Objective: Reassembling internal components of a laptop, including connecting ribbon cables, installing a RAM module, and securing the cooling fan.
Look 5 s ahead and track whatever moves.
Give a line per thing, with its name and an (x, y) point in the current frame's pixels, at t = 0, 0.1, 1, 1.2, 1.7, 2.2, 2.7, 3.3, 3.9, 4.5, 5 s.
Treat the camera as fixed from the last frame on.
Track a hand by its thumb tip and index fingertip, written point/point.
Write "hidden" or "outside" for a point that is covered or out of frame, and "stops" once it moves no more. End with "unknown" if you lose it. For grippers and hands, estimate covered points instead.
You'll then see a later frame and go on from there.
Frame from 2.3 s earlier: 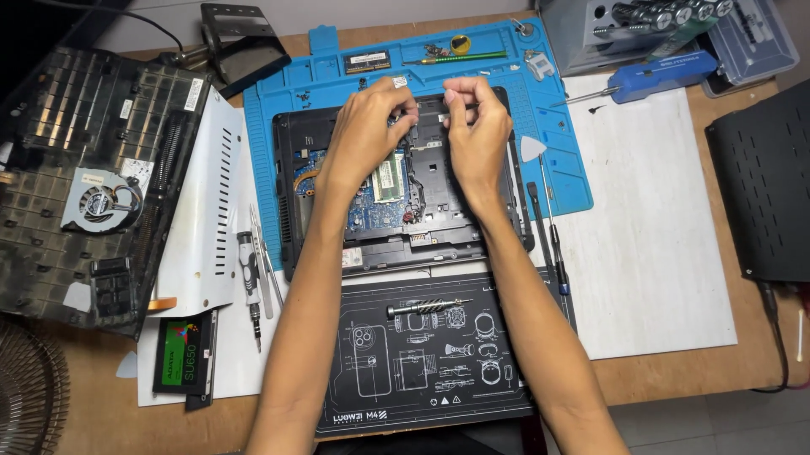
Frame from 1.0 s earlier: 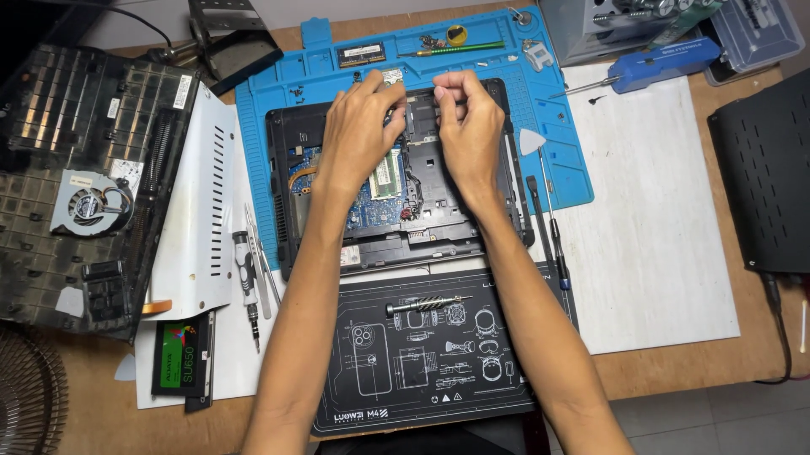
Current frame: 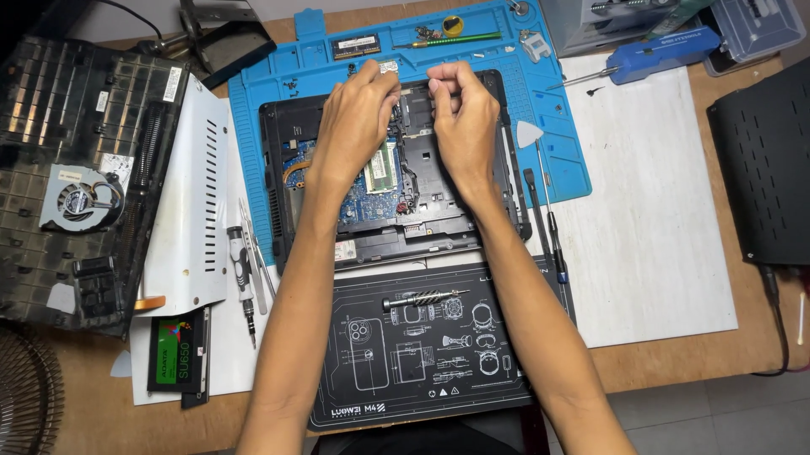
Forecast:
left hand: (393, 95)/(393, 101) (395, 96)/(394, 98) (395, 95)/(393, 100) (393, 98)/(392, 103) (364, 76)/(375, 83) (362, 89)/(368, 87) (323, 62)/(333, 73) outside/(240, 357) outside (337, 274)/(335, 261) (333, 270)/(340, 258)
right hand: (437, 82)/(429, 78) (436, 83)/(427, 78) (426, 111)/(403, 104) (416, 112)/(402, 107) (413, 112)/(400, 111) (425, 111)/(401, 109) (424, 107)/(401, 106) (427, 112)/(400, 106) (356, 260)/(346, 262) (362, 267)/(354, 261) (363, 264)/(362, 268)

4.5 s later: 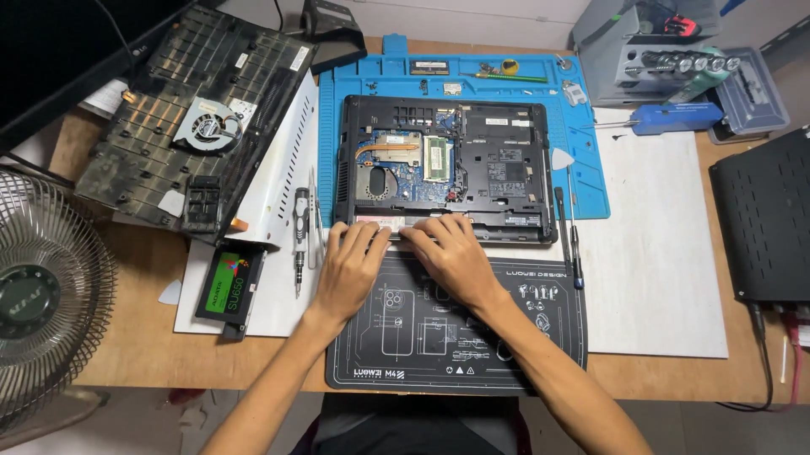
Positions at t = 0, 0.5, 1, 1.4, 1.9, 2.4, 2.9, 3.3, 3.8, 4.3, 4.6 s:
silver and black precision screwdriver: hidden hidden hidden hidden (421, 276) (412, 270) (414, 255) (408, 265) stops
left hand: (387, 243)/(388, 231) (381, 243)/(390, 232) (382, 242)/(391, 234) (399, 242)/(394, 233) (400, 242)/(394, 233) (402, 244)/(391, 233) (401, 242)/(393, 231) (400, 242)/(394, 231) (396, 238)/(395, 231) (444, 112)/(442, 110) (444, 88)/(440, 90)
right hand: (411, 241)/(406, 233) (412, 238)/(411, 241) (410, 238)/(412, 242) (418, 255)/(426, 254) (434, 278)/(421, 266) (417, 270)/(396, 253) (415, 265)/(418, 258) (412, 271)/(415, 269) (417, 267)/(417, 264) (409, 271)/(420, 264) (409, 270)/(419, 258)

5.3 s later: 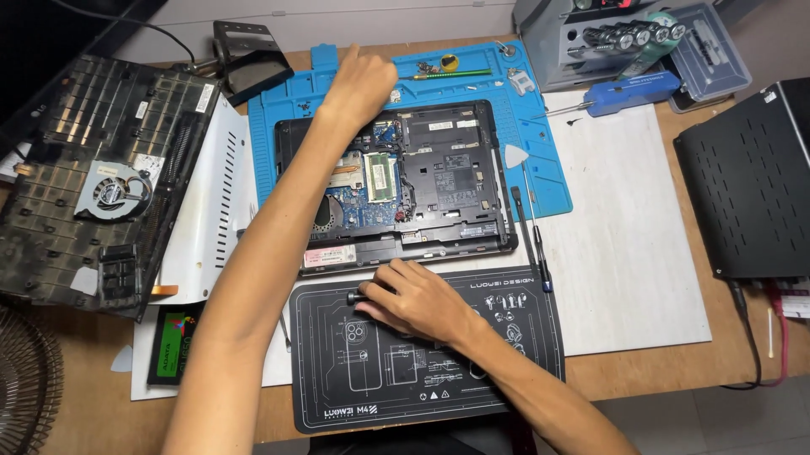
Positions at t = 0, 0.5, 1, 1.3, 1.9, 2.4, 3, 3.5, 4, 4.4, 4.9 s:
silver and black precision screwdriver: (359, 297) (356, 299) (355, 298) (354, 300) (356, 301) (355, 300) (371, 316) (371, 316) (362, 314) (409, 178) (402, 200)
small wireless card with white label: (396, 95) (391, 90) (386, 85) (385, 98) (385, 124) (388, 128) (378, 116) (373, 116) (377, 119) (374, 120) (380, 125)
left hand: (361, 80)/(372, 98) (373, 84)/(375, 98) (368, 90)/(375, 94) (373, 119)/(376, 128) (358, 129)/(375, 128) (367, 138)/(376, 140) (364, 121)/(366, 128) (359, 122)/(362, 131) (362, 125)/(366, 131) (359, 127)/(363, 133) (368, 132)/(367, 137)
right hand: (358, 308)/(369, 291) (356, 308)/(369, 292) (358, 305)/(371, 290) (358, 304)/(368, 289) (359, 301)/(371, 290) (362, 298)/(370, 295) (389, 156)/(386, 133) (363, 185)/(363, 149) (374, 322)/(368, 310) (421, 158)/(388, 136) (414, 184)/(382, 154)

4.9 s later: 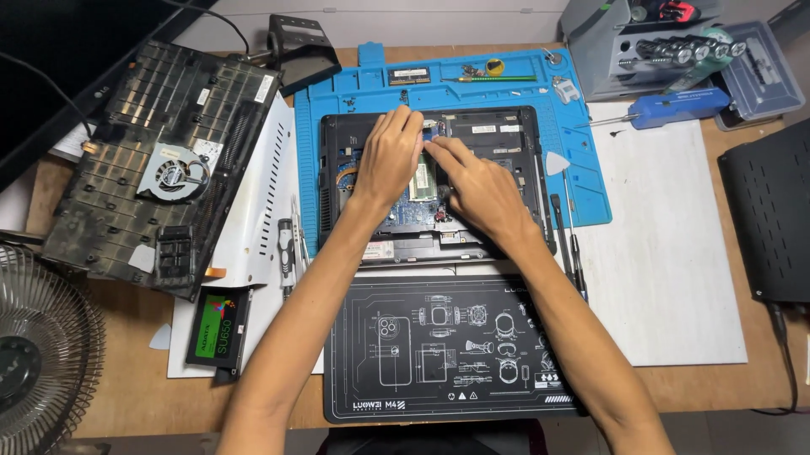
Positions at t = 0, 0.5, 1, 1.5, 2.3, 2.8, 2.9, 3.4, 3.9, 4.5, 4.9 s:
silver and black precision screwdriver: (453, 200) (443, 192) (444, 192) (441, 185) (435, 184) (399, 185) (394, 184) (494, 81) (446, 81) (443, 91) (452, 78)
left hand: (418, 130)/(417, 135) (421, 136)/(421, 142) (422, 136)/(422, 141) (425, 133)/(424, 131) (418, 134)/(425, 113) (336, 218)/(334, 191) (307, 235)/(308, 212) (398, 118)/(405, 111) (391, 101)/(401, 96) (396, 107)/(405, 101) (407, 113)/(406, 95)
right hand: (460, 185)/(431, 153) (457, 185)/(431, 158) (456, 184)/(433, 158) (459, 185)/(426, 144) (464, 186)/(425, 134) (405, 178)/(409, 179) (405, 179)/(401, 174) (502, 69)/(509, 64) (447, 82)/(454, 80) (445, 96)/(451, 92) (468, 76)/(469, 70)

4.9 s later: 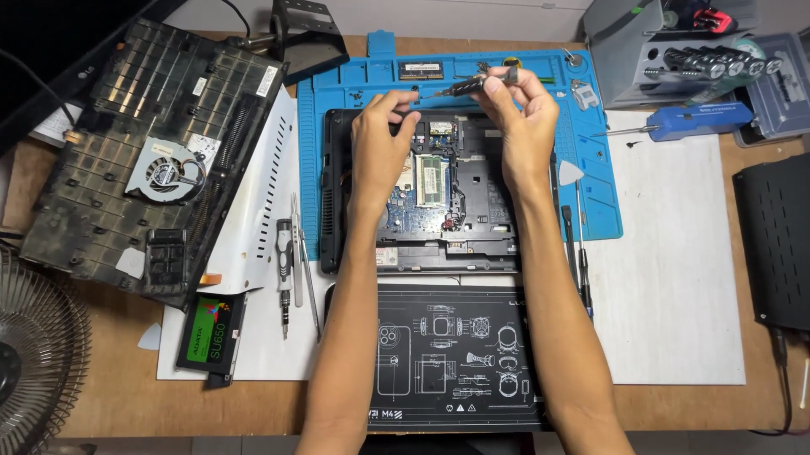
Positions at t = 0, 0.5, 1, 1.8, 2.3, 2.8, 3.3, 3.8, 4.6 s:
silver and black precision screwdriver: (473, 85) (473, 91) (472, 92) (476, 92) (478, 92) (474, 100) (384, 118) (277, 140) (405, 105)
silver laptop cooling fan: (165, 172) (165, 172) (165, 172) (165, 172) (165, 172) (165, 172) (165, 172) (182, 164) (233, 128)
left hand: (418, 114)/(419, 95) (425, 113)/(429, 104) (421, 110)/(420, 120) (426, 113)/(420, 120) (438, 116)/(424, 107) (418, 105)/(413, 113) (286, 110)/(285, 132) (208, 169)/(163, 154) (267, 141)/(220, 92)
right hand: (488, 81)/(490, 73) (490, 84)/(489, 77) (487, 88)/(486, 79) (491, 85)/(489, 79) (494, 86)/(495, 75) (490, 93)/(496, 89) (398, 111)/(408, 113) (289, 133)/(308, 132) (419, 90)/(419, 91)

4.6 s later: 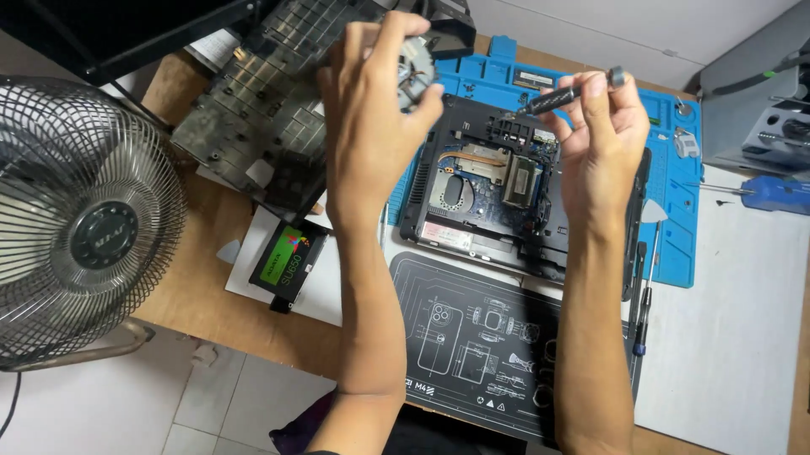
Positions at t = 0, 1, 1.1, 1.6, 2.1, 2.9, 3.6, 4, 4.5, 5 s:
silver and black precision screwdriver: (567, 92) (542, 128) (548, 127) (564, 128) (536, 140) (526, 139) (508, 156) (496, 166) (529, 121) (568, 110)
silver laptop cooling fan: (409, 73) (509, 128) (512, 128) (512, 134) (486, 159) (479, 159) (464, 181) (456, 189) stops
left hand: (431, 93)/(422, 36) (540, 144)/(515, 116) (541, 144)/(519, 113) (511, 110)/(528, 99) (479, 143)/(497, 134) (468, 142)/(487, 136) (455, 159)/(472, 157) (450, 169)/(463, 167) (440, 161)/(453, 175) (474, 186)/(477, 176)
right hand: (591, 80)/(583, 83) (502, 165)/(527, 112) (499, 163)/(530, 112) (500, 169)/(530, 110) (507, 152)/(510, 142) (504, 154)/(503, 142) (495, 177)/(495, 171) (489, 187)/(490, 182) (534, 131)/(526, 134) (555, 109)/(566, 105)

